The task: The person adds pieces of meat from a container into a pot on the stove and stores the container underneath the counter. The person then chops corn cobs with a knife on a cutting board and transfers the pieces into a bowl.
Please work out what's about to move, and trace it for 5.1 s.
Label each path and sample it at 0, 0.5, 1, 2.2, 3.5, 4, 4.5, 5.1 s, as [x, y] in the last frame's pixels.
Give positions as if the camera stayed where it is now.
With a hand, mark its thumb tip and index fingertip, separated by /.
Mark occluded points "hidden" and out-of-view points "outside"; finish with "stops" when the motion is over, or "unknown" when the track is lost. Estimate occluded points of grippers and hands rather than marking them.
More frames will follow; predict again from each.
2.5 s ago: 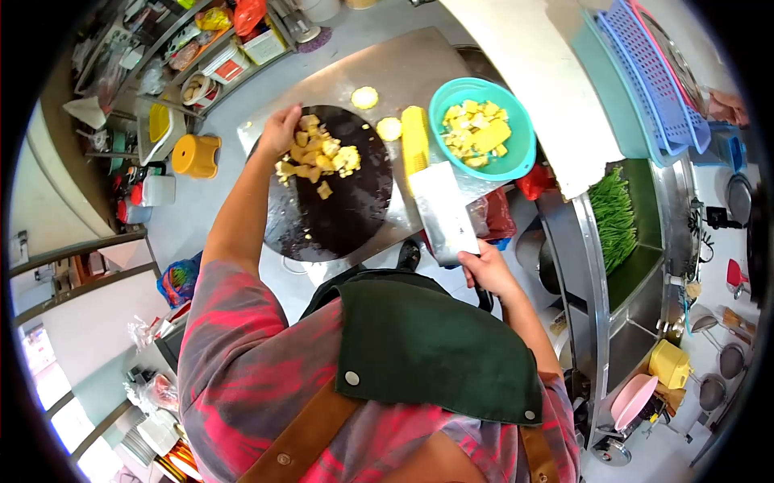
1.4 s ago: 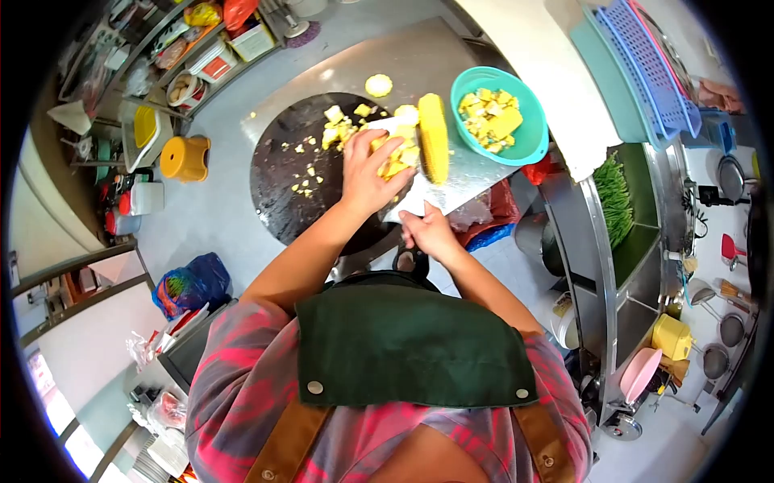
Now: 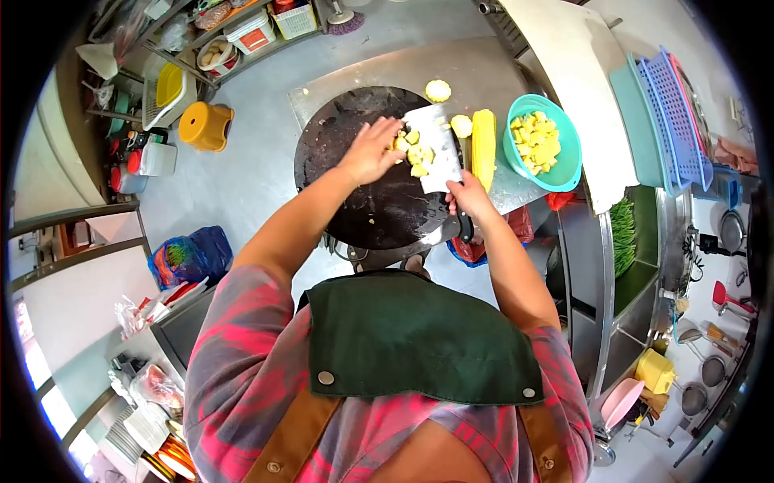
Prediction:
steel cleaver with black handle: [439, 157] [380, 189] [502, 190] [517, 171] [382, 123] [379, 131] [401, 127] [502, 117]
pile of chopped corn pieces: [415, 152] [365, 170] [511, 142] hidden hidden hidden hidden hidden
round corn cob slice: [438, 91] [438, 91] [438, 91] [413, 136] [391, 153] [388, 158] [403, 161] [437, 102]
left hand: [401, 153]/[397, 123] [384, 183]/[368, 153] [525, 167]/[532, 140] [412, 151]/[407, 118] [387, 160]/[376, 152] [381, 154]/[372, 150] [393, 162]/[393, 166] [431, 105]/[426, 96]
right hand: [447, 183]/[448, 182] [383, 218]/[383, 214] [500, 198]/[499, 195] [531, 209]/[536, 204] [416, 158]/[421, 155] [413, 160]/[417, 157] [429, 166]/[437, 159] [498, 146]/[505, 143]

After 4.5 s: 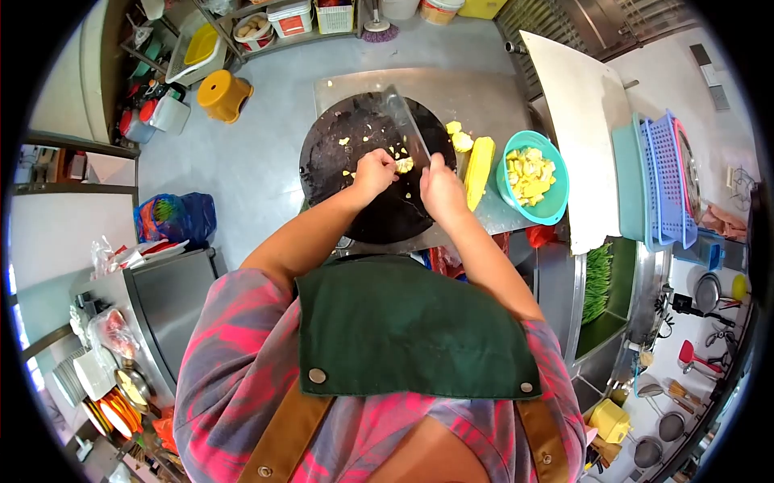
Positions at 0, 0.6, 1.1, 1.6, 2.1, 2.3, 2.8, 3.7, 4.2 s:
steel cleaver with black handle: [409, 132] [499, 141] [464, 201] [385, 188] [369, 145] [362, 125] [366, 136] [452, 197] [438, 222]
round corn cob slice: [403, 165] [445, 120] [438, 102] [431, 84] [370, 172] [369, 172] [369, 168] [377, 175] [377, 175]
left hand: [393, 164]/[392, 168] [439, 122]/[437, 113] [447, 126]/[447, 119] [425, 87]/[422, 77] [363, 174]/[360, 174] [362, 176]/[359, 178] [363, 172]/[359, 175] [317, 89]/[316, 83] [325, 84]/[322, 80]
right hand: [426, 172]/[434, 167] [491, 166]/[497, 165] [482, 241]/[487, 235] [409, 214]/[414, 210] [399, 185]/[406, 180] [389, 173]/[394, 167] [391, 178]/[396, 171] [454, 234]/[461, 230] [427, 248]/[427, 247]

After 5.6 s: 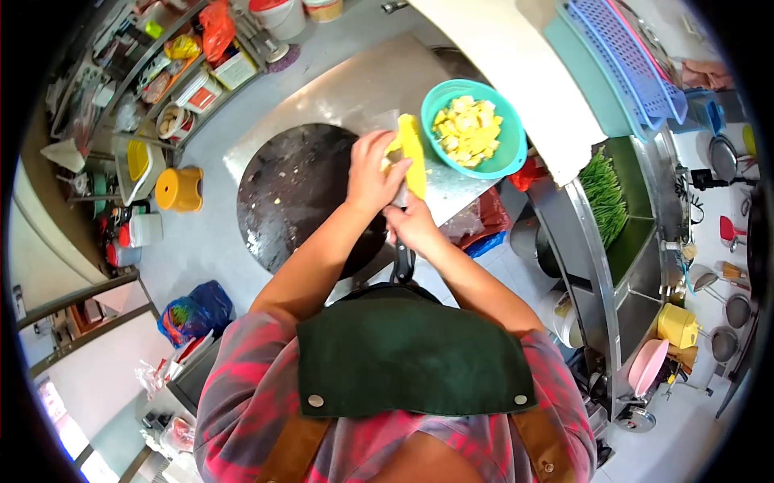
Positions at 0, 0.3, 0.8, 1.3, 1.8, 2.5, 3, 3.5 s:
steel cleaver with black handle: [399, 191] [512, 158] [536, 156] [379, 166] [285, 208] [267, 203] [281, 191] [297, 190]
round corn cob slice: [382, 138] [382, 138] [387, 131] [304, 194] [302, 226] [289, 221] [303, 219] [308, 205]
left hand: [406, 162]/[395, 136] [484, 117]/[484, 107] [391, 141]/[392, 117] [310, 200]/[298, 185] [305, 242]/[295, 237] [295, 230]/[286, 229] [305, 227]/[295, 216] [315, 210]/[298, 205]
right hand: [384, 209]/[385, 203] [508, 190]/[506, 184] [535, 191]/[533, 187] [417, 203]/[423, 193] [327, 228]/[333, 221] [313, 224]/[316, 219] [318, 206]/[323, 194] [342, 215]/[347, 209]

